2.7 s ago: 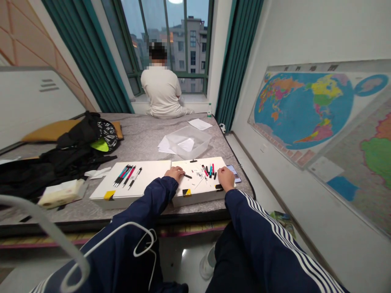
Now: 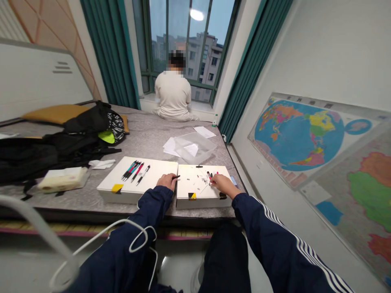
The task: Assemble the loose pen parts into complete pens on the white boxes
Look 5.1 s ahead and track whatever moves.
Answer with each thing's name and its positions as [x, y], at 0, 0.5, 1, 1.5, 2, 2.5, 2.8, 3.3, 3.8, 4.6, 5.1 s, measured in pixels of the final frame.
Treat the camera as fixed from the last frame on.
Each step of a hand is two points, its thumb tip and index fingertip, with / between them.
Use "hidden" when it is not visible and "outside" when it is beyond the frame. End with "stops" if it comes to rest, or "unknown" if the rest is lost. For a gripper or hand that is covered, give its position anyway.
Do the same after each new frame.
small silver pen tip: hidden [209, 182] [181, 174] [178, 174] [177, 178] [178, 180] [179, 180] [179, 179] [180, 179] [175, 173] hidden
right hand: [212, 185]/[211, 183] [210, 183]/[210, 184] [182, 174]/[181, 173] [181, 175]/[179, 175] [179, 178]/[179, 180] [181, 176]/[180, 181] [181, 177]/[180, 185] [182, 177]/[180, 184] [183, 176]/[180, 184] [182, 177]/[182, 183] [211, 178]/[210, 179]

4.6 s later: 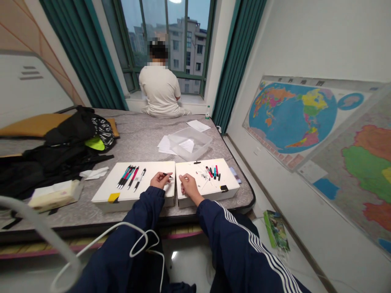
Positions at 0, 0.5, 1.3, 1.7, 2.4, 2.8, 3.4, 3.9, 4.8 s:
thin pen ink refill: hidden hidden hidden hidden hidden hidden [198, 180] [190, 165] [173, 173]
right hand: [180, 176]/[181, 182] [209, 172]/[209, 173] [207, 176]/[208, 173] [183, 171]/[184, 171] [174, 173]/[175, 173] [191, 168]/[192, 167] [203, 181]/[204, 185] [194, 171]/[193, 170] [173, 171]/[176, 171]

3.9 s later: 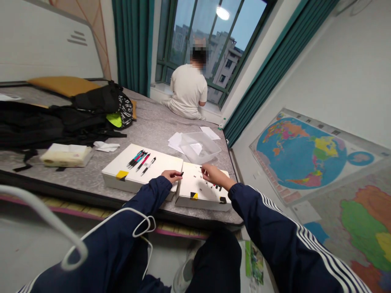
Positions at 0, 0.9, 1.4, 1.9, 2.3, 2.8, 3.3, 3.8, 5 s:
thin pen ink refill: [201, 169] [185, 171] [186, 173] [184, 173] [182, 173] [182, 172] stops
right hand: [203, 176]/[202, 175] [186, 170]/[188, 170] [185, 174]/[185, 173] [183, 172]/[183, 172] [181, 173]/[180, 174] [216, 167]/[215, 167] [205, 165]/[203, 164] [203, 166]/[202, 167] [200, 166]/[196, 166]

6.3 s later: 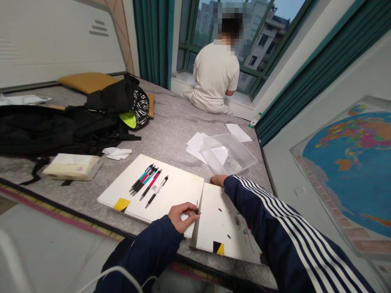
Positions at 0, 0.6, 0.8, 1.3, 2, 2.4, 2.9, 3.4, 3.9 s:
black pen grip barrel: [196, 212] [196, 213] [195, 211] [195, 213] [194, 210] [194, 205] [195, 208] [194, 209] [193, 204]
black pen upper barrel with clip: hidden [216, 173] [229, 187] [228, 228] stops
thin pen ink refill: [197, 204] [200, 205] [199, 204] [199, 205] [198, 201] [195, 197] [192, 199] [192, 200] [192, 196]
left hand: [198, 216]/[197, 212] [198, 219]/[198, 213] [198, 216]/[197, 211] [199, 220]/[197, 212] [200, 217]/[197, 207] [197, 211]/[196, 202] [197, 213]/[196, 205] [198, 213]/[196, 206] [197, 212]/[194, 203]
right hand: [211, 182]/[211, 181] [219, 176]/[218, 175] [227, 181]/[228, 181] [253, 197]/[254, 195] [264, 241]/[265, 230] [278, 253]/[270, 244] [278, 253]/[270, 246] [277, 252]/[270, 247] [272, 236]/[265, 232]

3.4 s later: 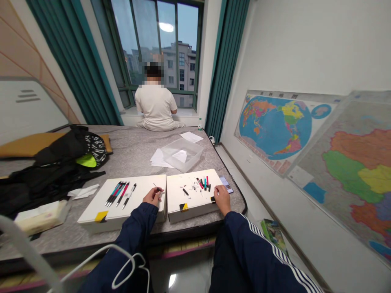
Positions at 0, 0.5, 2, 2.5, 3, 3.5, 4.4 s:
red pen upper barrel: [200, 183] [200, 183] [200, 183] [200, 183] [185, 187] [168, 191] [162, 194]
right hand: [217, 189]/[214, 189] [212, 182]/[209, 183] [203, 182]/[203, 181] [200, 180]/[202, 178] unknown

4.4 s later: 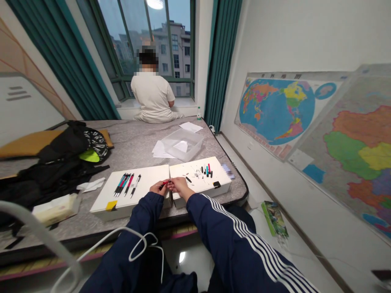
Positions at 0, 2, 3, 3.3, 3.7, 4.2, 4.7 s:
black pen grip barrel: [162, 186] [162, 186] [170, 182] [168, 181] [163, 184] [166, 184] [179, 196]
red pen upper barrel: [166, 183] [165, 181] [167, 180] [166, 178] [163, 180] [167, 178] [183, 190]
left hand: [168, 184]/[169, 180] [168, 183]/[169, 183] [171, 184]/[173, 183] [171, 184]/[172, 183] [168, 184]/[170, 183] [170, 182]/[171, 181] [186, 194]/[186, 193]
right hand: [170, 180]/[169, 182] [198, 176]/[197, 175] [193, 179]/[196, 178] [193, 178]/[195, 178] [192, 178]/[195, 180] [185, 173]/[187, 174] [194, 177]/[196, 177]

